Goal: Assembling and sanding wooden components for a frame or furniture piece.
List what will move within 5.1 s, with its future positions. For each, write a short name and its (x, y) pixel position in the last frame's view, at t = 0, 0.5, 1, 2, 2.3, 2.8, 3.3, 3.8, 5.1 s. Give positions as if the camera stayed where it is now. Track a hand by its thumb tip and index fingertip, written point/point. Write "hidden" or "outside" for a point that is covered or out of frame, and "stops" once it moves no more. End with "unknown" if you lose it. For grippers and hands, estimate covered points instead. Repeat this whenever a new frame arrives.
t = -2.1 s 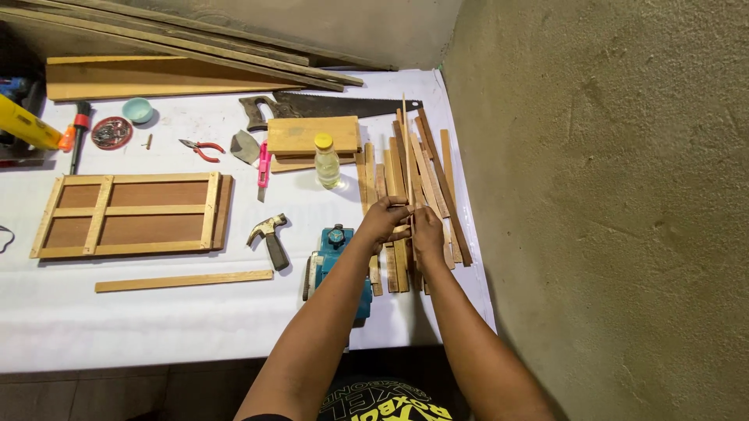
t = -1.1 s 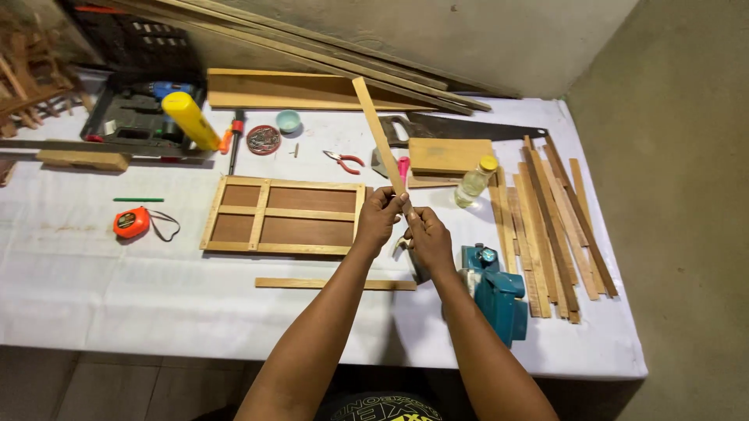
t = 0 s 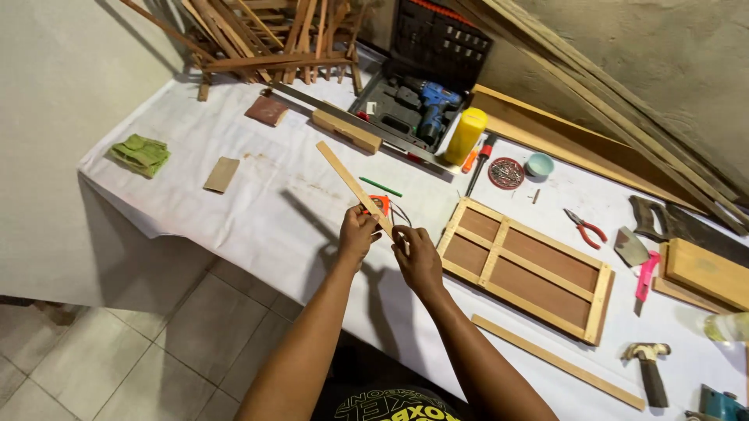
light wooden strip: (357, 191) (320, 196) (321, 192) (316, 215) stops
teal electric planer: (728, 406) (728, 406) (728, 406) (728, 406) (728, 406) (728, 406) (728, 406) outside outside
left hand: (377, 216)/(369, 208) (332, 217)/(312, 196) (328, 207)/(318, 188) (383, 204)/(387, 187) (388, 204)/(387, 182) (470, 253)/(472, 230) (629, 363)/(652, 349) outside outside
right hand: (394, 245)/(397, 230) (341, 233)/(346, 217) (336, 237)/(337, 217) (377, 224)/(386, 197) (385, 221)/(393, 198) (469, 263)/(481, 243) (631, 376)/(644, 355) outside outside

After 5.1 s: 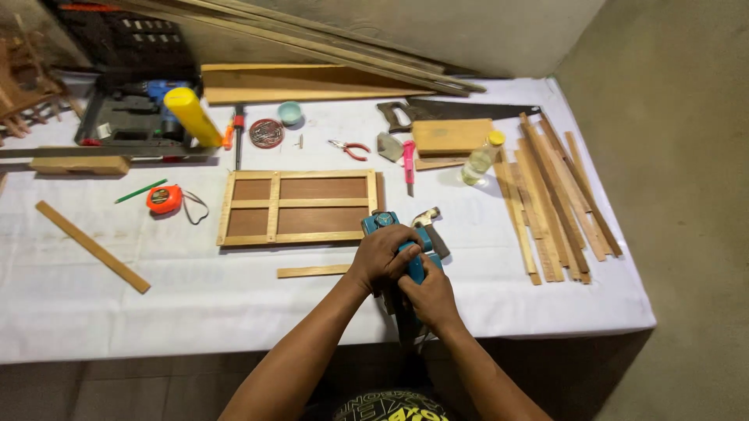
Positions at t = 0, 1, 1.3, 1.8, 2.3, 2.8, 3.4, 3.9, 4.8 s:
teal electric planer: (405, 267) (196, 277) (170, 271) (170, 265) (136, 245) (117, 232) (158, 261) (184, 278) (121, 227)
left hand: (419, 246)/(418, 243) (122, 252)/(142, 252) (77, 245)/(102, 247) (78, 241)/(101, 242) (36, 218)/(63, 222) (7, 199)/(35, 204) (64, 235)/(87, 239) (98, 259)/(119, 259) (9, 196)/(37, 200)
right hand: (400, 276)/(401, 265) (149, 285)/(158, 269) (113, 276)/(125, 260) (112, 269)/(128, 253) (63, 247)/(85, 233) (47, 232)/(68, 217) (102, 266)/(116, 245) (132, 288)/(144, 263) (57, 229)/(73, 210)

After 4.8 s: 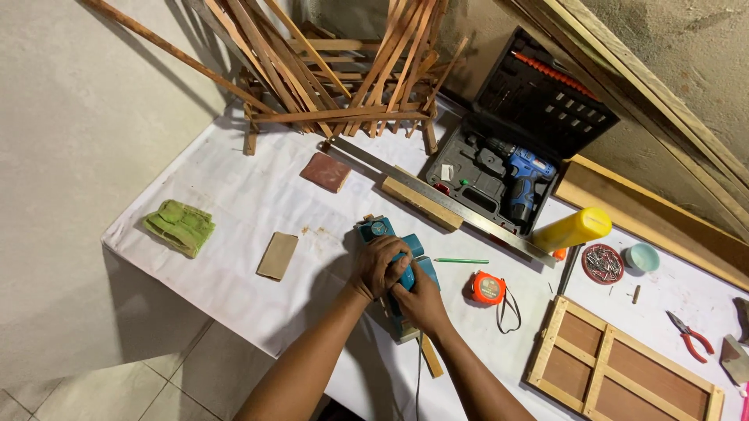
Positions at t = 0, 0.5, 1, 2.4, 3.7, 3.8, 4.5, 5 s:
teal electric planer: (400, 272) (403, 286) (442, 379) (399, 277) outside outside (405, 298) (396, 269)
left hand: (408, 257)/(405, 255) (412, 266)/(407, 264) (461, 372)/(450, 359) (407, 261)/(404, 259) outside/(481, 414) outside/(480, 410) (416, 286)/(411, 282) (406, 246)/(402, 246)
right hand: (394, 283)/(401, 259) (397, 292)/(403, 269) (436, 386)/(440, 352) (393, 287)/(401, 264) outside/(463, 413) outside/(464, 413) (400, 311)/(404, 290) (394, 274)/(397, 264)

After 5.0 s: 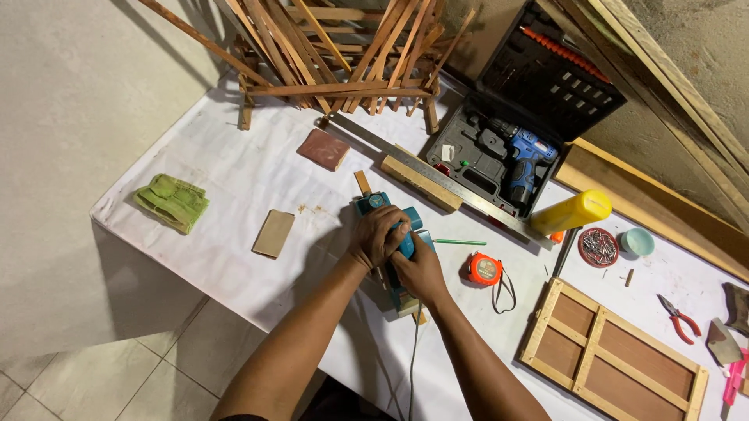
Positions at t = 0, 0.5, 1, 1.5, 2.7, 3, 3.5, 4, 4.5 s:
teal electric planer: (397, 247) (455, 366) (464, 392) (414, 300) (436, 330) (472, 395) outside (419, 300) (393, 235)
left hand: (408, 224)/(404, 224) (477, 360)/(465, 348) (483, 382)/(469, 368) (427, 282)/(423, 279) (454, 318)/(445, 310) (494, 384)/(479, 370) outside/(502, 404) (435, 282)/(427, 276) (403, 213)/(400, 216)
right hand: (394, 252)/(398, 242) (450, 375)/(453, 342) (459, 398)/(459, 362) (412, 307)/(419, 285) (430, 337)/(434, 310) (465, 398)/(465, 362) outside/(482, 392) (414, 304)/(420, 276) (389, 245)/(396, 227)

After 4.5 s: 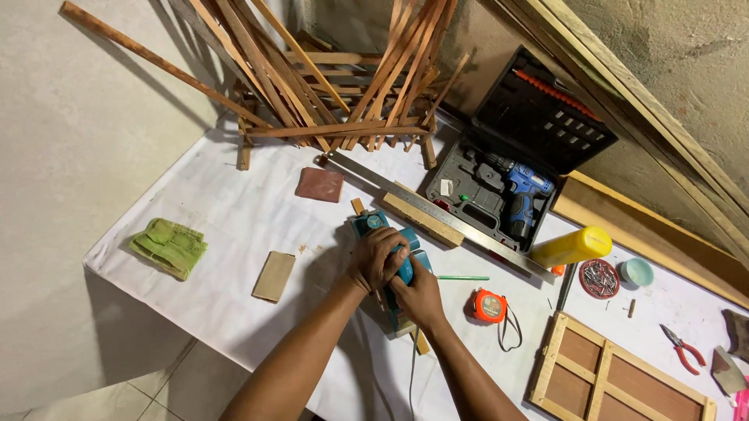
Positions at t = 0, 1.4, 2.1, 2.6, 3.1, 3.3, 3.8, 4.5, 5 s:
teal electric planer: (397, 267) (404, 277) (408, 296) (425, 337) (411, 299) (406, 278) (416, 294) outside outside
left hand: (406, 247)/(403, 248) (420, 259)/(413, 258) (414, 268)/(412, 281) (435, 315)/(429, 325) (418, 270)/(414, 282) (411, 246)/(408, 256) (421, 259)/(420, 267) outside (525, 405)/(519, 401)
right hand: (393, 276)/(398, 256) (402, 288)/(408, 266) (410, 316)/(415, 287) (431, 367)/(436, 328) (415, 322)/(421, 289) (408, 295)/(414, 264) (422, 311)/(423, 285) outside outside/(530, 410)

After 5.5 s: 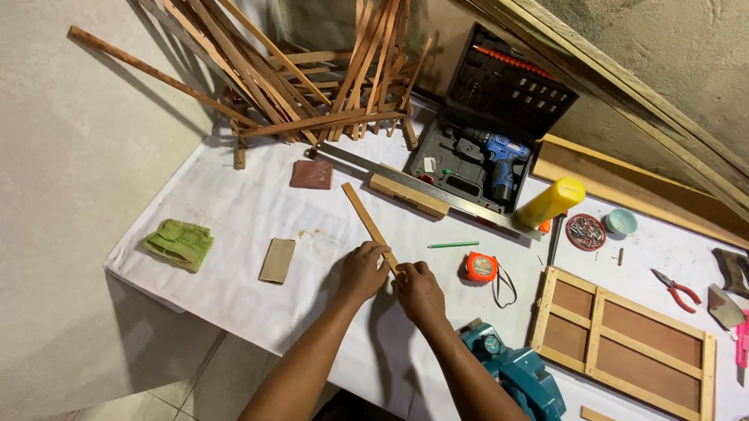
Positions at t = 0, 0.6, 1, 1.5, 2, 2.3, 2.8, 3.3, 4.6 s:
light wooden strip: (376, 235) (367, 248) (358, 256) (347, 256) stops
teal electric planer: (515, 374) (515, 374) (515, 374) (515, 374) (517, 406) (499, 388) (415, 327) (385, 287) (408, 325)
left hand: (387, 261)/(387, 250) (385, 274)/(380, 267) (386, 284)/(378, 277) (491, 348)/(497, 340) (559, 403)/(547, 406) (548, 388)/(535, 394) (426, 301)/(424, 313) (380, 256)/(379, 268) (417, 307)/(415, 314)
right hand: (395, 281)/(399, 269) (390, 291)/(392, 283) (392, 303)/(393, 294) (500, 369)/(502, 347) outside/(556, 407) outside/(536, 388) (424, 349)/(435, 313) (382, 298)/(393, 266) (414, 348)/(424, 313)

